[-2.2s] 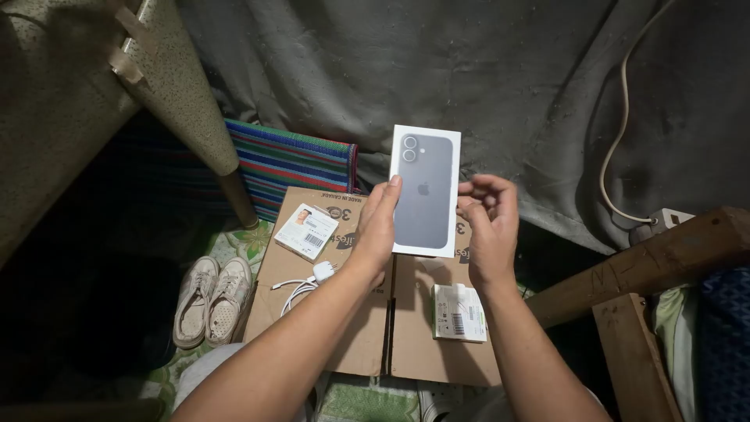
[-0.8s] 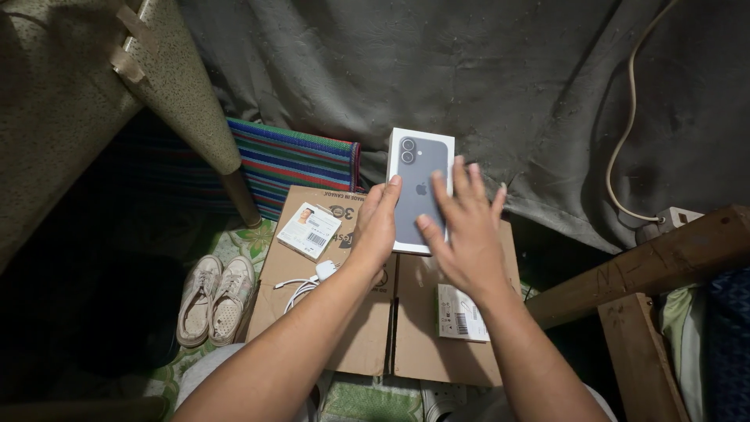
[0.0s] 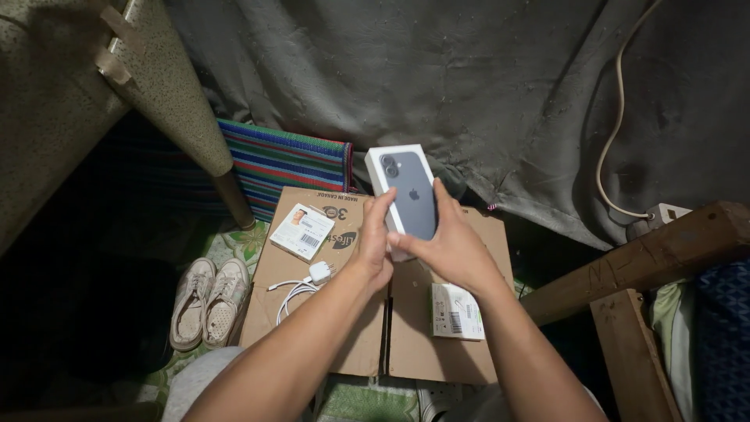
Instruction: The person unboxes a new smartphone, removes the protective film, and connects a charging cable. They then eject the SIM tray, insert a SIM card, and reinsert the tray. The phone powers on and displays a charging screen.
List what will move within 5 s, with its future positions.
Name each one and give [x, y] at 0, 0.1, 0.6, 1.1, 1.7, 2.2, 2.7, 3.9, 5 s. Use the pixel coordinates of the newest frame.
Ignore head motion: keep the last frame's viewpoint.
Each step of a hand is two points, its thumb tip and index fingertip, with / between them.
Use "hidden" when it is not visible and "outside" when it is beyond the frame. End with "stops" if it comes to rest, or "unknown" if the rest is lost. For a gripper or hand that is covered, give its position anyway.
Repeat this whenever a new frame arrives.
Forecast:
white iPhone box lid: [404, 197] [401, 198] [395, 195] [389, 194] [389, 202] [387, 198] [390, 199] [476, 164] [463, 231]
white phone box tray: hidden hidden hidden hidden hidden hidden hidden [379, 195] [372, 177]
black smartphone: hidden hidden hidden hidden hidden hidden hidden [394, 212] [382, 200]
left hand: [389, 191]/[399, 192] [377, 187]/[413, 189] [354, 190]/[397, 184] [353, 189]/[398, 182] [356, 196]/[399, 192] [355, 192]/[398, 189] [359, 195]/[399, 190] [372, 185]/[387, 191] [363, 171]/[376, 165]
right hand: [390, 239]/[441, 179] [388, 251]/[435, 182] [385, 252]/[427, 179] [386, 253]/[429, 178] [388, 253]/[428, 183] [389, 248]/[428, 182] [388, 245]/[429, 181] [485, 189]/[497, 172] [458, 259]/[487, 222]

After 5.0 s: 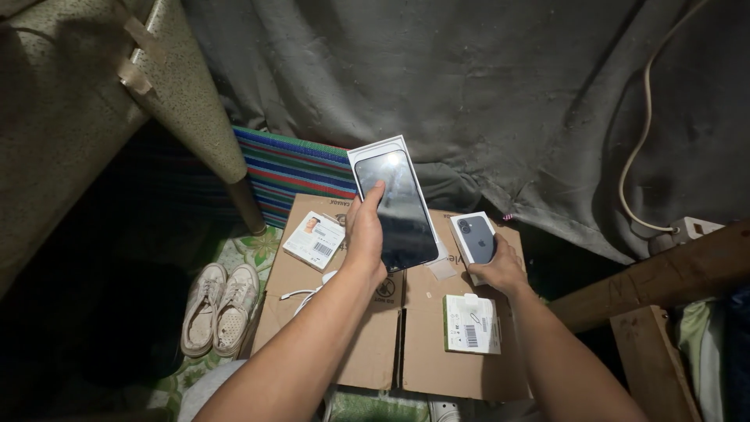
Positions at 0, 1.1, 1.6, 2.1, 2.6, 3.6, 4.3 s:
white iPhone box lid: [476, 243] [493, 256] stops
white phone box tray: [387, 188] [368, 166] [354, 189] [383, 239] [380, 240] [367, 230] [367, 230]
black smartphone: [396, 211] [393, 215] [401, 210] [467, 179] [460, 179] [418, 188] [423, 216]
left hand: [378, 181]/[390, 175] [351, 182]/[377, 179] [334, 180]/[349, 179] [373, 233]/[359, 220] [370, 234]/[354, 220] [375, 166]/[416, 168] [385, 186]/[422, 185]
right hand: [469, 270]/[499, 234] [412, 248]/[437, 210] [428, 235]/[427, 231] [480, 208]/[480, 208] [476, 209]/[476, 207] [438, 220]/[437, 216] [418, 220]/[454, 183]

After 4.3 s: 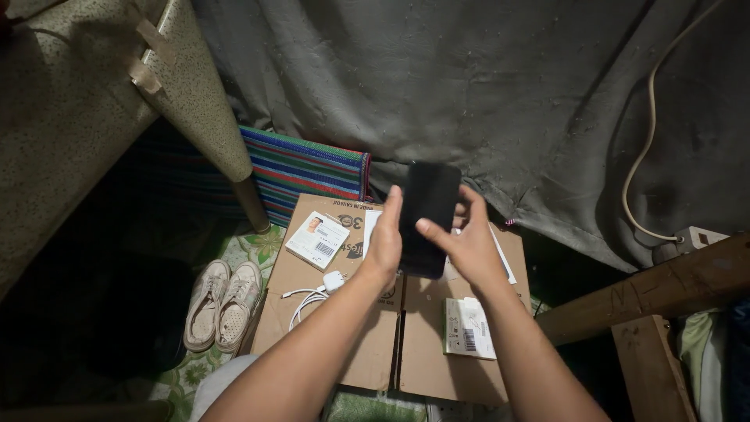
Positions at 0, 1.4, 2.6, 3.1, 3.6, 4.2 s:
black smartphone: [428, 219] [425, 219] [426, 217] [432, 225] [413, 214] [433, 226]
left hand: [391, 190]/[428, 189] [393, 188]/[429, 193] [401, 190]/[429, 194] [402, 193]/[432, 197] [382, 187]/[419, 192] [405, 198]/[441, 206]
right hand: [422, 224]/[459, 187] [453, 207]/[453, 209] [438, 206]/[462, 186] [432, 205]/[467, 182] [408, 243]/[446, 193] [493, 189]/[481, 208]

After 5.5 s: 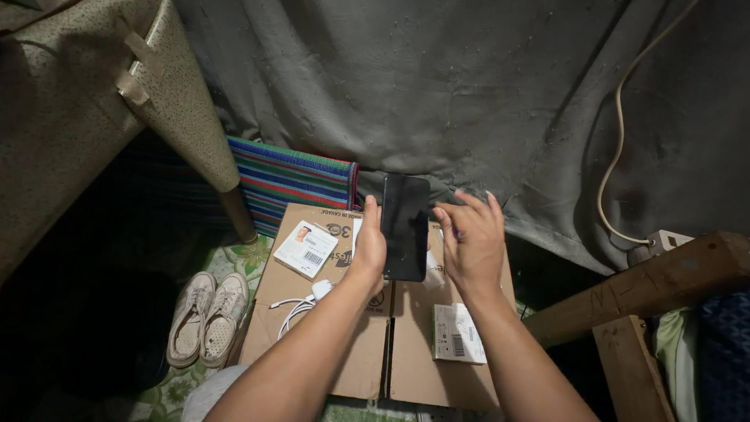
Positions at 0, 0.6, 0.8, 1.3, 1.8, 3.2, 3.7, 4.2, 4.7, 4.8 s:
black smartphone: [405, 227] [406, 250] [407, 237] [402, 229] [400, 230] [355, 203] [367, 205] [387, 206] [387, 222] [379, 221]
left hand: [371, 198]/[415, 211] [385, 210]/[412, 207] [371, 208]/[413, 215] [362, 203]/[406, 207] [356, 194]/[387, 201] [348, 181]/[362, 188] [354, 184]/[375, 188] [378, 192]/[406, 187] [349, 178]/[405, 192] [346, 175]/[400, 191]
right hand: [436, 213]/[439, 208] [401, 240]/[400, 203] [425, 223]/[432, 191] [393, 242]/[401, 203] [390, 243]/[392, 208] [465, 228]/[464, 222] [463, 301]/[466, 301] [444, 257]/[444, 258] [446, 255]/[447, 255] [450, 271]/[452, 268]

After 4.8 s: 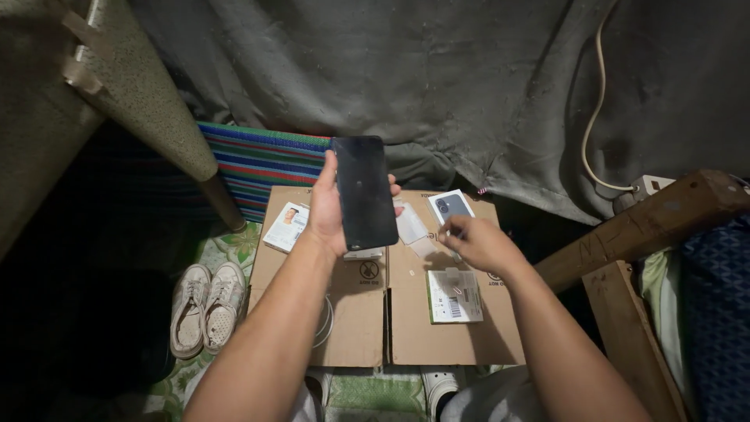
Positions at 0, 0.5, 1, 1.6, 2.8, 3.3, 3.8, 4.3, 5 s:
black smartphone: [364, 193] [366, 196] [365, 195] [374, 191] [398, 187] [458, 246] [416, 200] [396, 194] [333, 166]
black charging cable: hidden hidden hidden hidden hidden hidden hidden [473, 240] [407, 224]
left hand: [325, 149]/[383, 161] [323, 150]/[383, 158] [326, 146]/[384, 164] [337, 142]/[390, 161] [353, 135]/[413, 143] [433, 175]/[494, 207] [378, 145]/[441, 162] [364, 145]/[416, 158] [266, 138]/[327, 115]
right hand: [442, 239]/[444, 235] [449, 256]/[452, 250] [476, 233]/[474, 232] [520, 314]/[520, 306] [580, 227]/[582, 218] [553, 157]/[535, 164] [469, 195]/[450, 199] [472, 229]/[459, 231] [398, 232]/[395, 234]

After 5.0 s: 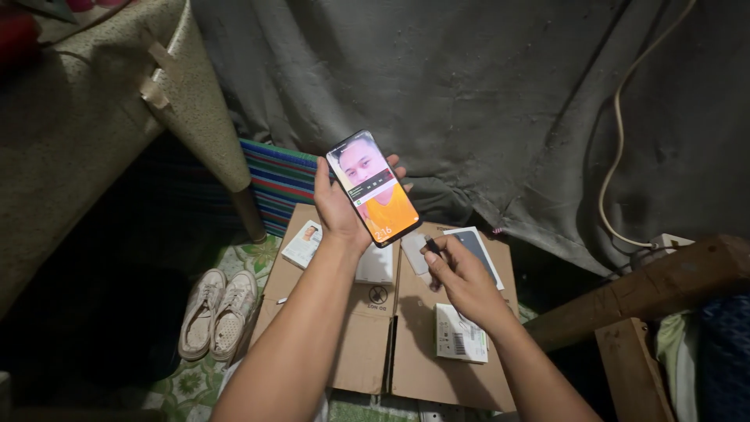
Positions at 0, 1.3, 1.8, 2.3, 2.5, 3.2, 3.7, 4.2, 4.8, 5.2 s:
black smartphone: [374, 189] [385, 193] [388, 197] [395, 202] [395, 202] [395, 202] [397, 204] [397, 206] [405, 213] [405, 214]
black charging cable: [436, 250] [413, 252] [415, 257] [423, 275] [424, 275] [423, 277] [423, 279] [422, 282] [417, 290] [417, 290]
left hand: [319, 158]/[374, 143] [329, 164]/[387, 149] [339, 168]/[393, 156] [348, 166]/[402, 158] [349, 165]/[401, 158] [347, 165]/[402, 160] [350, 164]/[403, 161] [354, 166]/[407, 165] [365, 167]/[417, 172] [367, 167]/[418, 174]
right hand: [426, 256]/[423, 257] [421, 249]/[409, 255] [422, 249]/[410, 255] [425, 244]/[415, 236] [421, 249]/[414, 239] [420, 254]/[413, 240] [424, 247]/[413, 244] [432, 241]/[419, 250] [444, 236]/[416, 233] [443, 235]/[414, 234]

